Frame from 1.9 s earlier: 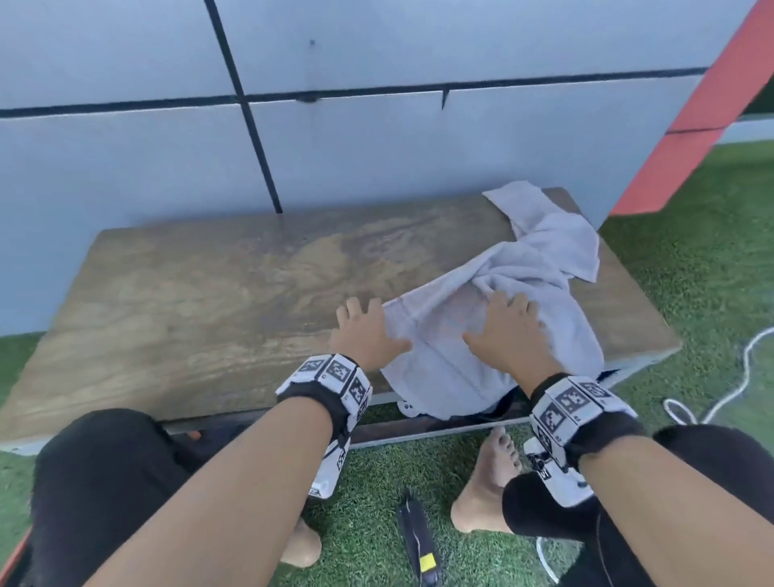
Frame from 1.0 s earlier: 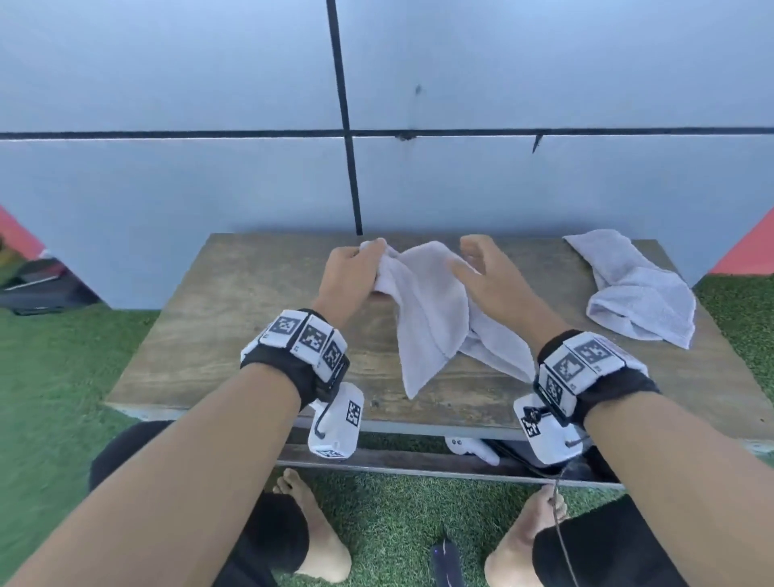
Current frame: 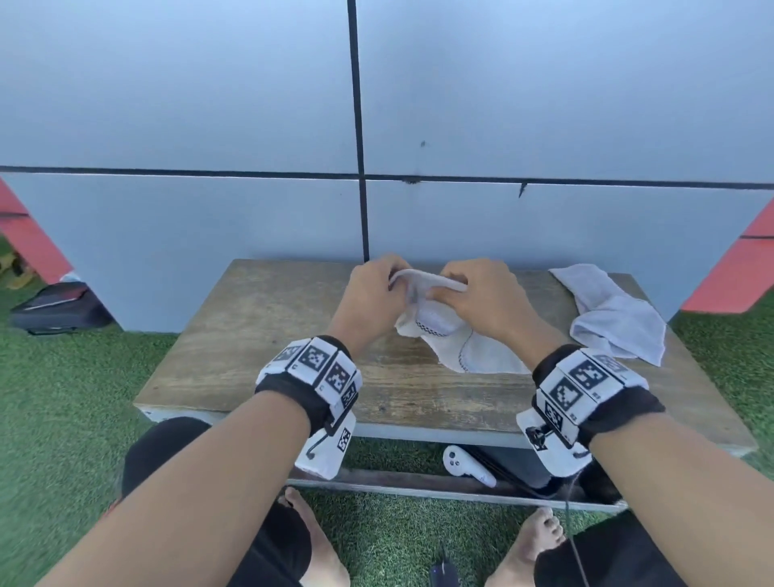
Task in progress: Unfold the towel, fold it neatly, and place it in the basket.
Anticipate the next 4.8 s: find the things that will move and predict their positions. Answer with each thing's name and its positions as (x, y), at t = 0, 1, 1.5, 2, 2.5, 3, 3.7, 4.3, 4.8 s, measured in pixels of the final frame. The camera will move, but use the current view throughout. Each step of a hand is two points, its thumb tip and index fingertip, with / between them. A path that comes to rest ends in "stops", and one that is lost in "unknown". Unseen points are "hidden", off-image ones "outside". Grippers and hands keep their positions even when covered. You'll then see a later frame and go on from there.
light grey towel with checkered stripe: (445, 324) (436, 376) (438, 342) (422, 199) (426, 199) (428, 206) (422, 252) (430, 302) (417, 363)
left hand: (398, 280)/(410, 281) (390, 352)/(393, 358) (439, 317)/(422, 326) (371, 176)/(383, 178) (357, 159)/(367, 160) (367, 173)/(369, 181) (336, 241)/(339, 248) (322, 249)/(319, 270) (326, 317)/(313, 337)
right hand: (426, 288)/(447, 301) (515, 357)/(503, 363) (458, 318)/(447, 323) (491, 183)/(487, 190) (495, 165)/(492, 174) (504, 181)/(506, 189) (514, 240)/(519, 252) (543, 259)/(542, 272) (505, 320)/(510, 336)

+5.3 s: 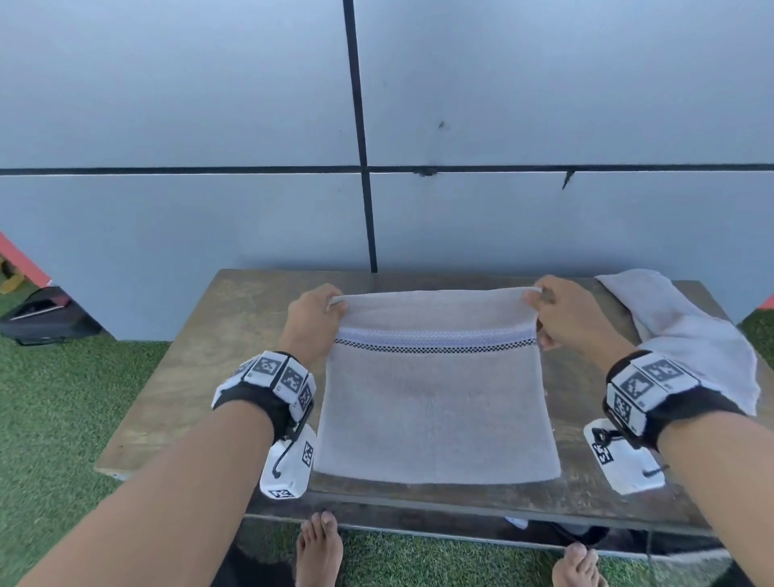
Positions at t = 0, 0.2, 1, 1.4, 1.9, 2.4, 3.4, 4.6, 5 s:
light grey towel with checkered stripe: (435, 390) (433, 375) (433, 376) (431, 373) (431, 360) (428, 381) (429, 375) (429, 398) (430, 376)
left hand: (342, 302)/(344, 305) (347, 287)/(350, 292) (349, 296)/(349, 296) (350, 303)/(350, 300) (333, 291)/(338, 300) (315, 307)/(319, 316) (316, 312)/(322, 321) (332, 440)/(332, 440) (329, 363)/(333, 353)
right hand: (529, 294)/(533, 306) (513, 279)/(517, 291) (484, 289)/(487, 291) (492, 300)/(490, 301) (517, 278)/(510, 287) (542, 316)/(527, 316) (536, 310)/(545, 309) (546, 448)/(540, 446) (524, 369)/(532, 372)

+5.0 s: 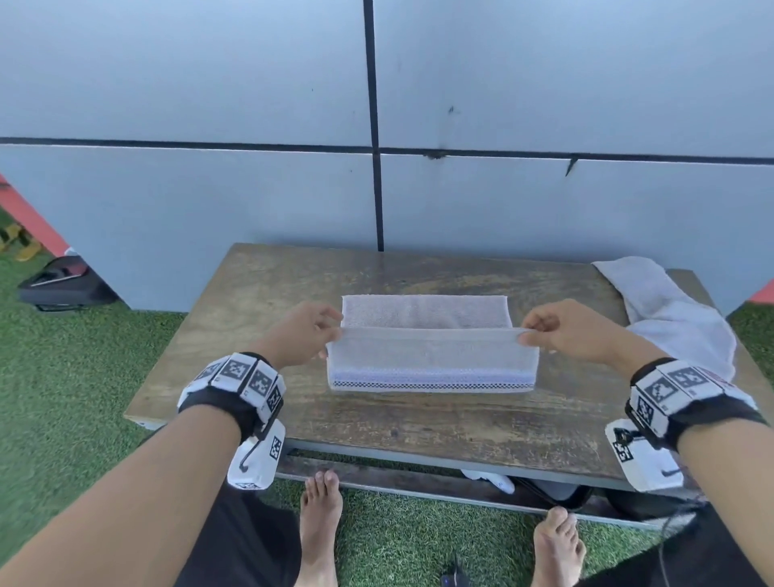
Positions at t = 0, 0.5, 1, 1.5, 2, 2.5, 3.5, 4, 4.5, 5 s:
light grey towel with checkered stripe: (431, 345) (428, 334) (430, 335) (432, 355) (436, 408) (447, 291) (443, 359) stops
left hand: (339, 329)/(342, 321) (341, 292)/(351, 294) (347, 293)/(353, 297) (345, 313)/(346, 317) (344, 358)/(339, 364) (347, 278)/(344, 281) (347, 376)/(335, 386) (399, 345)/(400, 326) (429, 345)/(428, 317) (402, 340)/(397, 313)
right hand: (517, 342)/(524, 344) (499, 298)/(506, 304) (493, 298)/(495, 298) (500, 318)/(507, 324) (519, 372)/(523, 377) (554, 288)/(544, 284) (541, 387)/(558, 393) (479, 352)/(483, 328) (439, 347)/(440, 319) (466, 345)/(474, 318)

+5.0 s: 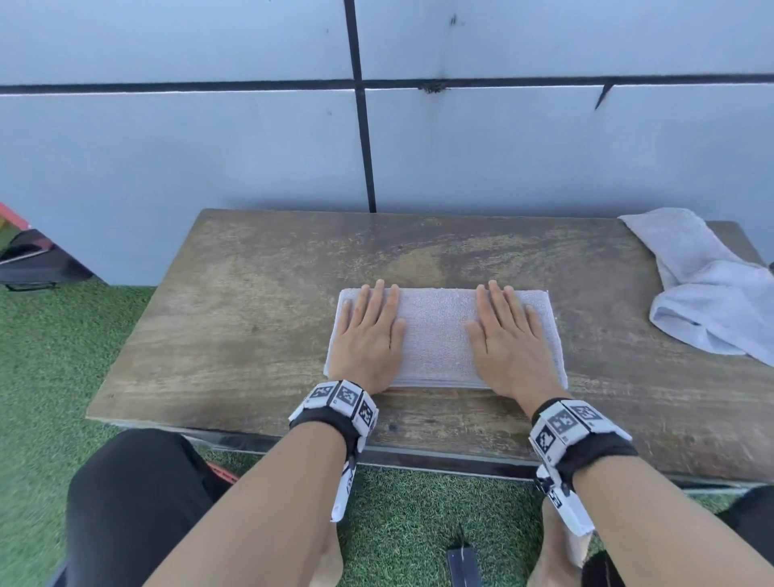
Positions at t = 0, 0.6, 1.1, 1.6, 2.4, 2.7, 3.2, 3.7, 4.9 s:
light grey towel with checkered stripe: (441, 338) (440, 337) (442, 344) (454, 380) (463, 370) (464, 368) (470, 414) (457, 389) (449, 368)
left hand: (399, 318)/(393, 286) (381, 325)/(363, 294) (390, 357)/(355, 325) (412, 404)/(385, 422) (422, 442)/(430, 408) (435, 413)/(419, 429) (430, 388)/(414, 430) (407, 354)/(395, 395) (403, 307)/(399, 320)
right hand: (474, 322)/(482, 289) (474, 338)/(484, 335) (479, 356)/(480, 329) (486, 383)/(481, 376) (523, 483)/(499, 390) (514, 470)/(493, 399) (519, 420)/(497, 421) (495, 378)/(489, 383) (483, 337)/(496, 319)

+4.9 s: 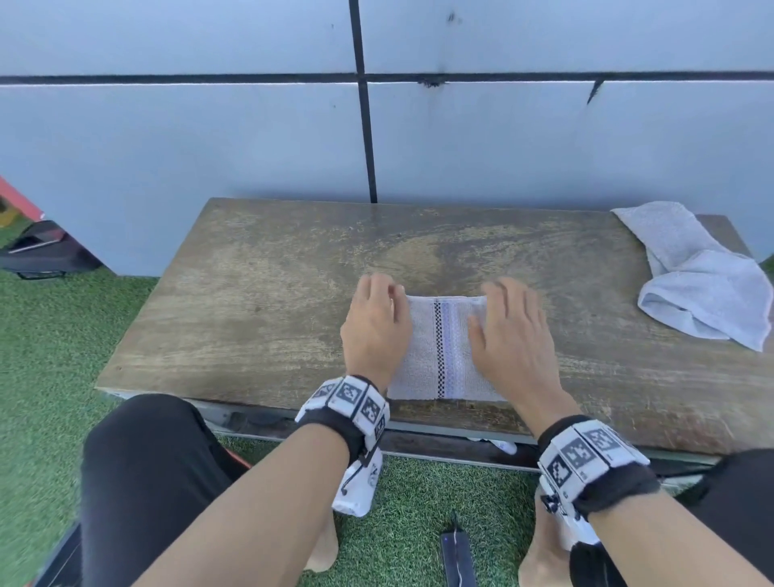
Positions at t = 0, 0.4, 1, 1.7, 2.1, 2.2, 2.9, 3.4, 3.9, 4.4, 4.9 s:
light grey towel with checkered stripe: (443, 346) (441, 343) (425, 354) (421, 363) (431, 366) (439, 367) (293, 306) outside (77, 521) (157, 519) (165, 521)
left hand: (399, 285)/(395, 299) (433, 335)/(433, 300) (420, 346)/(405, 311) (409, 361)/(364, 328) (417, 370)/(394, 359) (420, 372)/(405, 362) (269, 314)/(267, 295) outside (71, 548)/(42, 548) (159, 541)/(163, 522) (148, 560)/(155, 537)
right hand: (475, 315)/(488, 300) (449, 332)/(460, 301) (434, 349)/(432, 310) (437, 354)/(457, 337) (439, 366)/(461, 356) (448, 373)/(462, 355) (349, 307)/(344, 265) (65, 332)/(60, 271) (106, 497)/(74, 455) (185, 496)/(167, 504) (194, 504)/(173, 478)

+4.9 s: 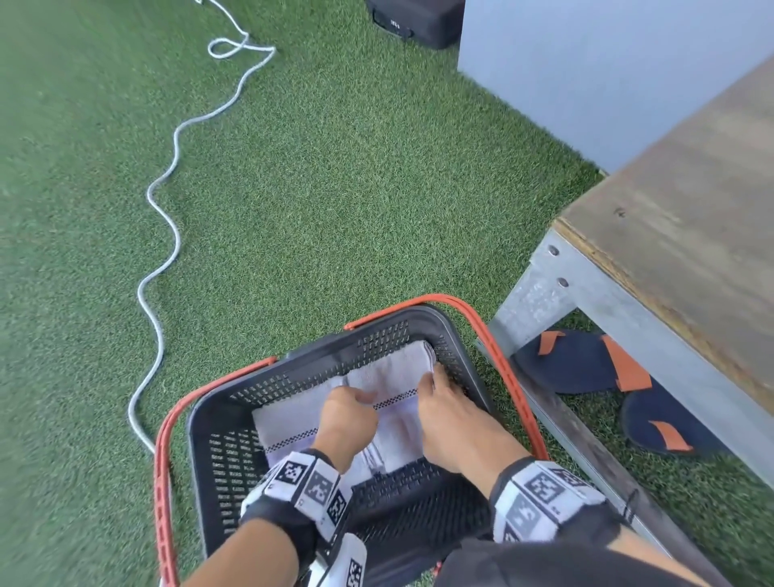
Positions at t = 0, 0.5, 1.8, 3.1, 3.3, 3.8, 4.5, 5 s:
left hand: (356, 421)/(367, 396) (382, 369)/(391, 372) unknown
right hand: (443, 426)/(430, 367) (414, 398)/(416, 346) unknown

